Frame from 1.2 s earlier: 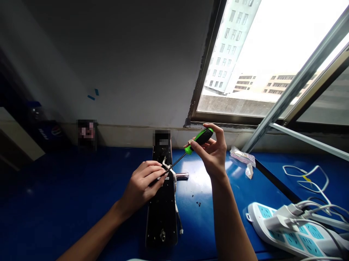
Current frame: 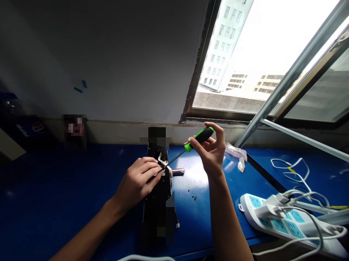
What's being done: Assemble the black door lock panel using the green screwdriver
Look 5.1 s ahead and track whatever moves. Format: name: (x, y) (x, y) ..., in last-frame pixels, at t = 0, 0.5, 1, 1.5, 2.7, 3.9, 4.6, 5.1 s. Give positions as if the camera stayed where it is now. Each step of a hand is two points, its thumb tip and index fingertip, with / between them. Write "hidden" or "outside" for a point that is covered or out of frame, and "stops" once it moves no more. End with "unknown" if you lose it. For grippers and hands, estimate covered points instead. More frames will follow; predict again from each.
green and black screwdriver: (194, 142) (189, 139) (183, 133) (174, 137) (176, 140) (175, 140) (173, 138) (203, 152)
left hand: (162, 173)/(165, 171) (160, 170)/(163, 168) (166, 173)/(166, 160) (166, 173)/(164, 162) (167, 174)/(165, 161) (167, 174)/(165, 161) (167, 174)/(165, 161) (190, 190)/(191, 189)
right hand: (190, 141)/(205, 125) (186, 140)/(202, 115) (181, 140)/(190, 112) (169, 143)/(175, 117) (179, 133)/(175, 117) (178, 133)/(173, 116) (168, 137)/(167, 119) (199, 151)/(203, 132)

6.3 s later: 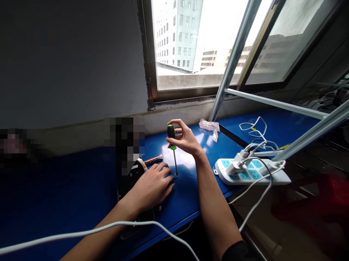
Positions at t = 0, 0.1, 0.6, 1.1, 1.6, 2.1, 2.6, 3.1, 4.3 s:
green and black screwdriver: (172, 141) (174, 140) (166, 133) (157, 137) (152, 139) (119, 130) (94, 137) (121, 126) (144, 153)
left hand: (174, 183)/(173, 182) (173, 180)/(172, 179) (134, 177)/(137, 167) (131, 177)/(133, 171) (133, 178)/(134, 177) (122, 170)/(123, 168) (123, 169)/(122, 164) (123, 171)/(124, 167) (149, 228)/(157, 184)
right hand: (168, 140)/(168, 126) (168, 138)/(171, 123) (163, 126)/(176, 116) (154, 131)/(169, 121) (148, 136)/(164, 120) (119, 139)/(126, 102) (102, 144)/(83, 109) (118, 128)/(126, 96) (144, 159)/(152, 127)

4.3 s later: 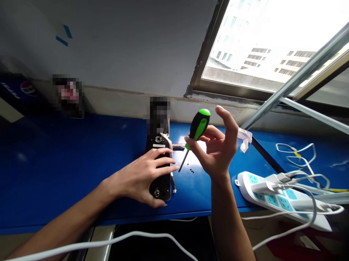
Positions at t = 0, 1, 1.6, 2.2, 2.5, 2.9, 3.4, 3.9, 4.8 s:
green and black screwdriver: (194, 135) (189, 149) (186, 150) (192, 167) (192, 168) (193, 168) (192, 166) (187, 169) (191, 166)
left hand: (164, 204)/(180, 168) (170, 186)/(177, 164) (170, 187)/(178, 164) (170, 184)/(176, 166) (170, 185)/(176, 167) (171, 186)/(177, 169) (167, 186)/(166, 152) (168, 185)/(162, 146) (165, 183)/(174, 167)
right hand: (188, 141)/(218, 110) (180, 160)/(209, 129) (177, 163)/(207, 135) (190, 177)/(208, 154) (204, 168)/(197, 150) (197, 173)/(195, 150) (195, 168)/(194, 148) (188, 174)/(185, 148) (193, 171)/(198, 151)

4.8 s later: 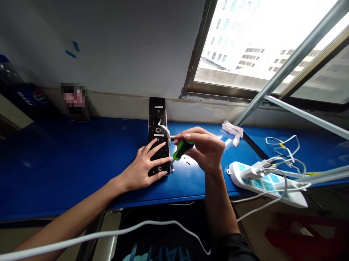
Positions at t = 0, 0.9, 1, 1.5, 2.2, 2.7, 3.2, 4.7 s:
right hand: (184, 154)/(184, 136) (189, 142)/(178, 126) (184, 145)/(178, 126) (176, 155)/(178, 135) (183, 143)/(177, 126) (181, 146)/(178, 129) (179, 147)/(181, 130) (177, 152)/(176, 133)

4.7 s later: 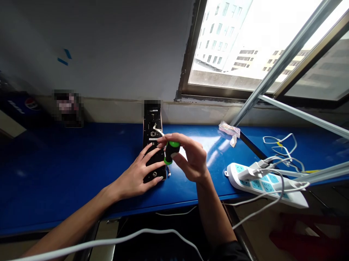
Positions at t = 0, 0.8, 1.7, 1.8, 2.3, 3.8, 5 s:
green and black screwdriver: (171, 153) (171, 154) (194, 138) (195, 137) (189, 138) (164, 132) (138, 131)
small black screw: (181, 162) (181, 162) (181, 162) (181, 162) (181, 162) (146, 161) hidden
left hand: (159, 178)/(167, 164) (160, 178)/(167, 165) (160, 178)/(167, 159) (162, 179)/(170, 160) (181, 178)/(181, 165) (147, 165)/(149, 164) (148, 162)/(146, 145)
right hand: (169, 157)/(166, 138) (162, 164)/(162, 147) (185, 140)/(200, 122) (187, 139)/(197, 120) (183, 140)/(186, 126) (154, 136)/(169, 111) (141, 132)/(130, 109)

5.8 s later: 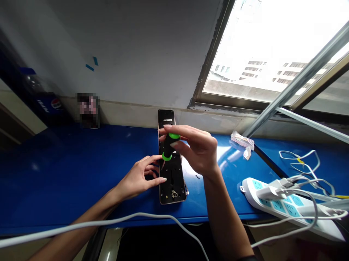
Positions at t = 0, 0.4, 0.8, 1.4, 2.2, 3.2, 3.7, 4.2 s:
green and black screwdriver: (170, 146) (171, 150) (173, 154) (170, 153) (169, 154) (179, 145) (209, 149) (216, 148)
left hand: (165, 179)/(165, 159) (167, 180)/(165, 160) (166, 177)/(166, 158) (167, 177)/(166, 159) (167, 176)/(167, 159) (166, 175)/(169, 155) (195, 174)/(195, 177) (198, 177)/(196, 179)
right hand: (173, 146)/(165, 129) (174, 151)/(170, 132) (174, 154)/(172, 136) (179, 150)/(170, 131) (169, 156)/(164, 135) (175, 147)/(180, 122) (205, 149)/(202, 138) (212, 147)/(211, 135)

